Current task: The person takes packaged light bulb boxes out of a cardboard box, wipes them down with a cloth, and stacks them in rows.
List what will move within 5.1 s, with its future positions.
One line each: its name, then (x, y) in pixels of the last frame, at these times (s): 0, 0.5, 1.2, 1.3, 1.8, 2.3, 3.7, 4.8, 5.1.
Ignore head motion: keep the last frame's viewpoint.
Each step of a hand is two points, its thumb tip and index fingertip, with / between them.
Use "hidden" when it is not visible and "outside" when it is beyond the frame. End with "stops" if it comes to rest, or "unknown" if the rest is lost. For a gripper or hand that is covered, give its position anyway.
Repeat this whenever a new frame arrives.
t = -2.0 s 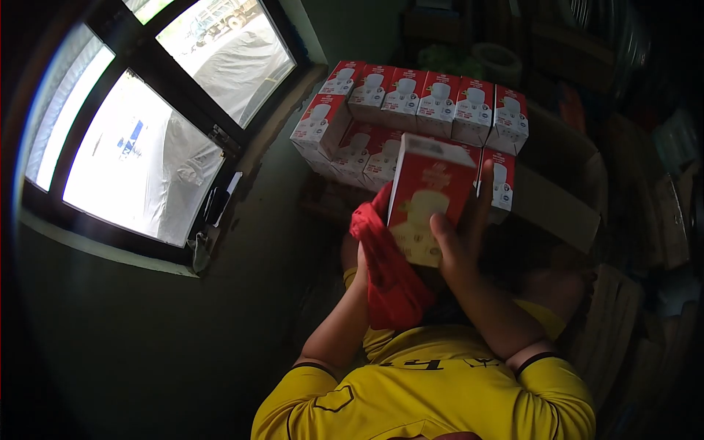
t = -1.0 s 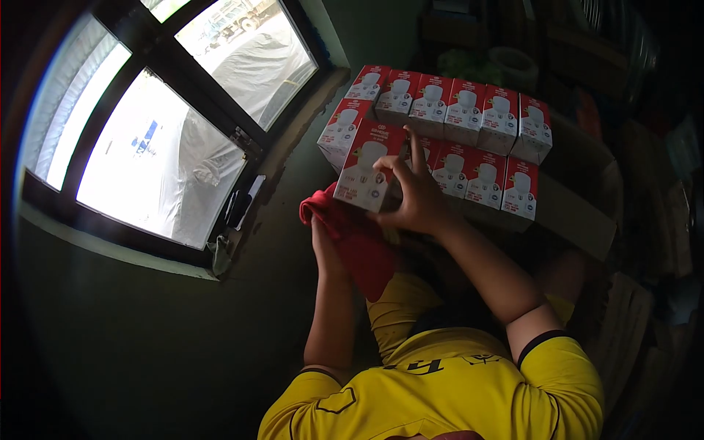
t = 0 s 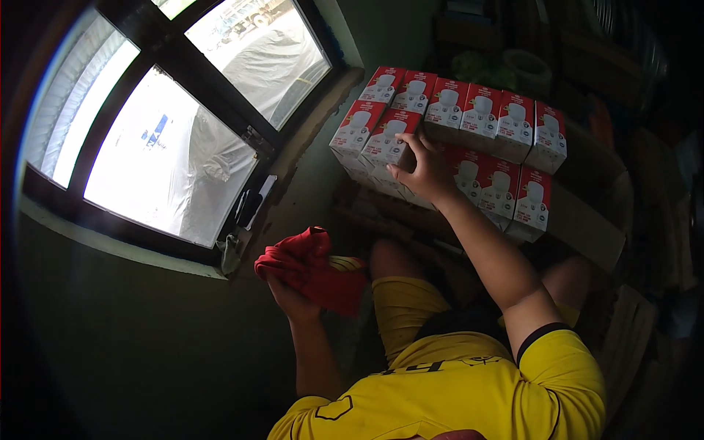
red cloth: (312, 269) (319, 266) (452, 239) (496, 239) (492, 247) (457, 164) (324, 264) (353, 235) (351, 246)
left hand: (261, 265)/(292, 244) (267, 261)/(299, 241) (401, 266)/(404, 235) (411, 266)/(407, 233) (485, 270)/(485, 232) (436, 149)/(447, 141) (273, 259)/(291, 216) (328, 243)/(314, 194) (319, 259)/(312, 202)
right hand: (394, 167)/(402, 136) (395, 164)/(403, 133) (471, 257)/(485, 204) (500, 250)/(511, 204) (534, 251)/(527, 213) (585, 201)/(591, 190) (573, 196)/(573, 186) (564, 203)/(562, 194) (563, 200)/(561, 191)

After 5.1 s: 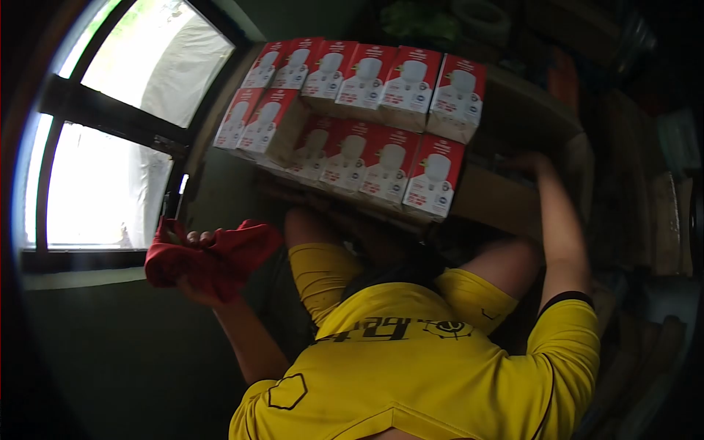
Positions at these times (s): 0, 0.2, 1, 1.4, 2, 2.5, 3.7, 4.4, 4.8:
red cloth: (211, 260) (211, 260) (360, 204) (335, 229) (328, 266) (313, 324) (344, 350) (377, 307) (338, 291)
red and white light bulb box: hidden hidden (447, 285) (395, 256) (396, 284) (418, 293) (454, 256) (472, 252) (409, 291)
left hand: (180, 281)/(179, 225) (178, 283)/(175, 226) (336, 202)/(361, 179) (372, 285)/(376, 207) (318, 285)/(344, 229) (315, 355)/(356, 306) (328, 385)/(343, 318) (359, 304)/(361, 291) (322, 288)/(327, 274)
right hand: (497, 167)/(500, 154) (503, 170)/(506, 154) (519, 286)/(466, 239) (462, 284)/(462, 140) (390, 321)/(437, 270) (386, 319)/(433, 278) (463, 300)/(447, 228) (454, 302)/(495, 244) (389, 338)/(459, 283)

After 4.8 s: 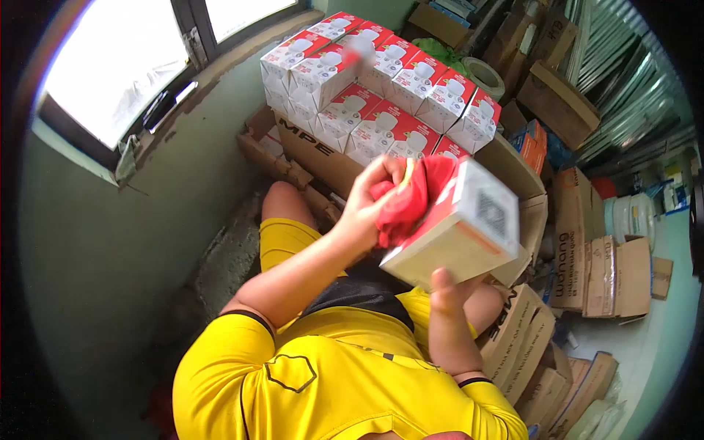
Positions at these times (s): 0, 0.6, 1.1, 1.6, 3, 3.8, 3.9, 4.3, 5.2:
red cloth: (412, 200) (421, 207) (398, 181) (404, 160) (433, 217) (422, 209) (422, 221) (420, 179) (395, 175)
red and white light bulb box: (456, 225) (477, 205) (475, 213) (455, 232) (482, 213) (488, 212) (494, 211) (455, 235) (421, 247)
left hand: (406, 189)/(397, 187) (413, 202)/(400, 198) (403, 217)/(416, 196) (400, 215)/(399, 154) (449, 237)/(452, 187) (440, 260)/(452, 206) (443, 269)/(455, 217) (438, 210)/(433, 152) (405, 194)/(416, 144)
right hand: (435, 269)/(492, 227) (464, 239)/(502, 201) (468, 256)/(522, 210) (452, 267)/(490, 212) (479, 246)/(507, 211) (513, 239)/(503, 199) (520, 236)/(513, 196) (477, 254)/(484, 206) (438, 271)/(453, 215)

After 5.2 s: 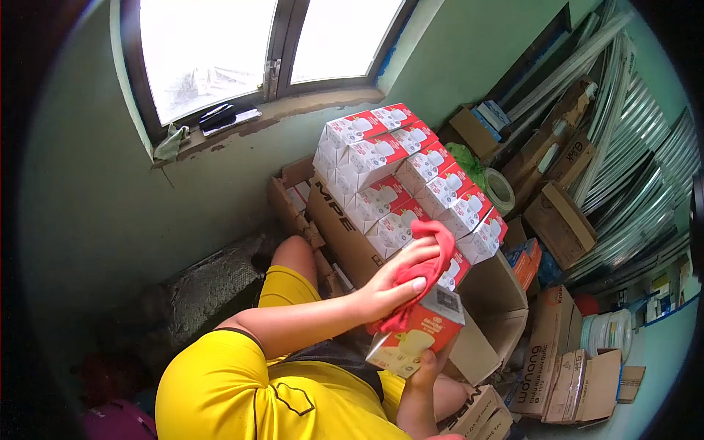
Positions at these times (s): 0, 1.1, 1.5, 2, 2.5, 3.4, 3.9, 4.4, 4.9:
red cloth: (419, 273) (426, 291) (431, 282) (433, 305) (435, 309) (409, 269) (404, 281) (419, 246) (382, 279)
red and white light bulb box: (418, 332) (434, 322) (426, 327) (455, 334) (469, 323) (409, 317) (398, 329) (461, 291) (448, 259)
left hand: (424, 289)/(441, 253) (442, 300)/(458, 253) (437, 295)/(451, 253) (451, 305)/(466, 264) (437, 337)/(460, 281) (397, 297)/(440, 256) (379, 318)/(440, 288) (415, 250)/(431, 234) (394, 258)/(406, 249)
right hand: (429, 354)/(449, 313) (440, 345)/(479, 301) (435, 344)/(467, 301) (473, 358)/(476, 318) (452, 340)/(506, 312) (399, 317)/(429, 277) (401, 319)/(415, 277) (459, 310)/(492, 283) (435, 269)/(480, 258)

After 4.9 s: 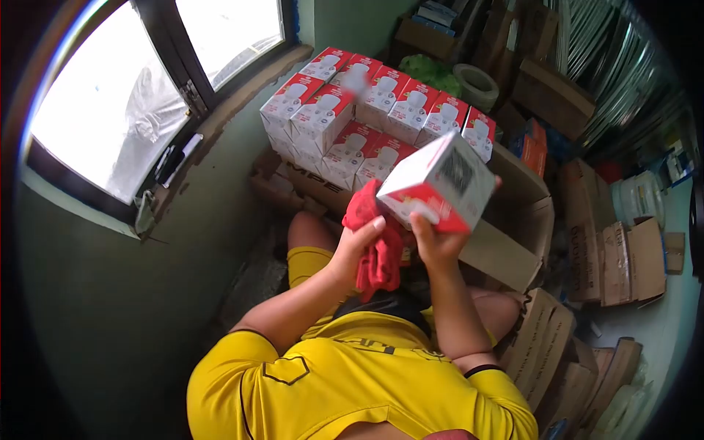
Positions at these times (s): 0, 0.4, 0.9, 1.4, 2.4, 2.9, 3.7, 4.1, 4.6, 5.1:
red cloth: (373, 240) (332, 216) (335, 204) (335, 189) (330, 208) (276, 185) (248, 215) (231, 214) (410, 208) (429, 253)
red and white light bulb box: (437, 187) (358, 148) (356, 138) stops
red and white light bulb box: hidden hidden hidden hidden hidden hidden hidden hidden (499, 234) (485, 242)
left hand: (373, 216)/(386, 196) (353, 210)/(328, 180) (352, 208)/(334, 172) (348, 192)/(337, 161) (323, 199)/(317, 178) (262, 180)/(253, 164) (250, 204)/(239, 181) (226, 213)/(216, 186) (425, 209)/(423, 166) (462, 277)/(468, 194)
right hand: (420, 210)/(468, 175) (368, 159)/(383, 135) (357, 167)/(370, 147) (360, 159)/(379, 148) (536, 191)/(520, 196) (466, 193)/(469, 186) (461, 206)/(460, 193) (484, 204)/(486, 181) (543, 266)/(543, 201) (534, 286)/(553, 173)

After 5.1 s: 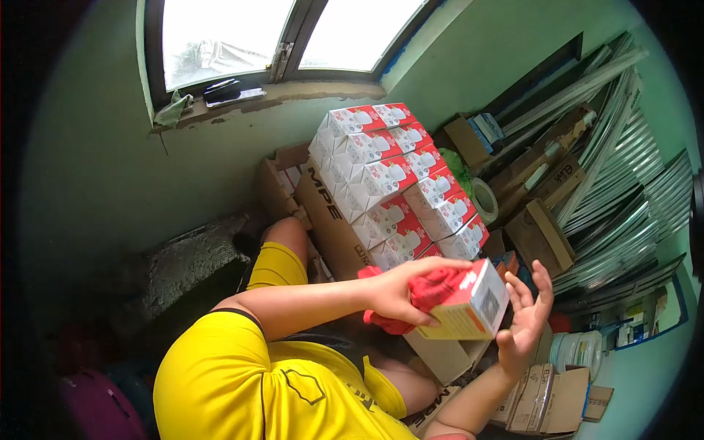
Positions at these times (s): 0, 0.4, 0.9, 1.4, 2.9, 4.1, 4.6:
red cloth: (416, 295) (427, 299) (434, 281) (427, 276) (426, 260) (425, 294) (431, 292)
red and white light bulb box: (466, 301) (488, 297) (472, 306) (445, 312) (416, 318) (456, 305) (465, 301)
left hand: (432, 325)/(467, 263) (445, 315)/(474, 261) (435, 270)/(459, 258) (437, 285)/(467, 259) (427, 262)/(447, 220) (425, 303)/(448, 270) (433, 300)/(455, 269)
right hand: (499, 339)/(533, 272) (491, 324)/(541, 293) (481, 318)/(507, 293) (455, 327)/(484, 295) (407, 340)/(467, 304) (458, 319)/(494, 290) (465, 320)/(501, 294)

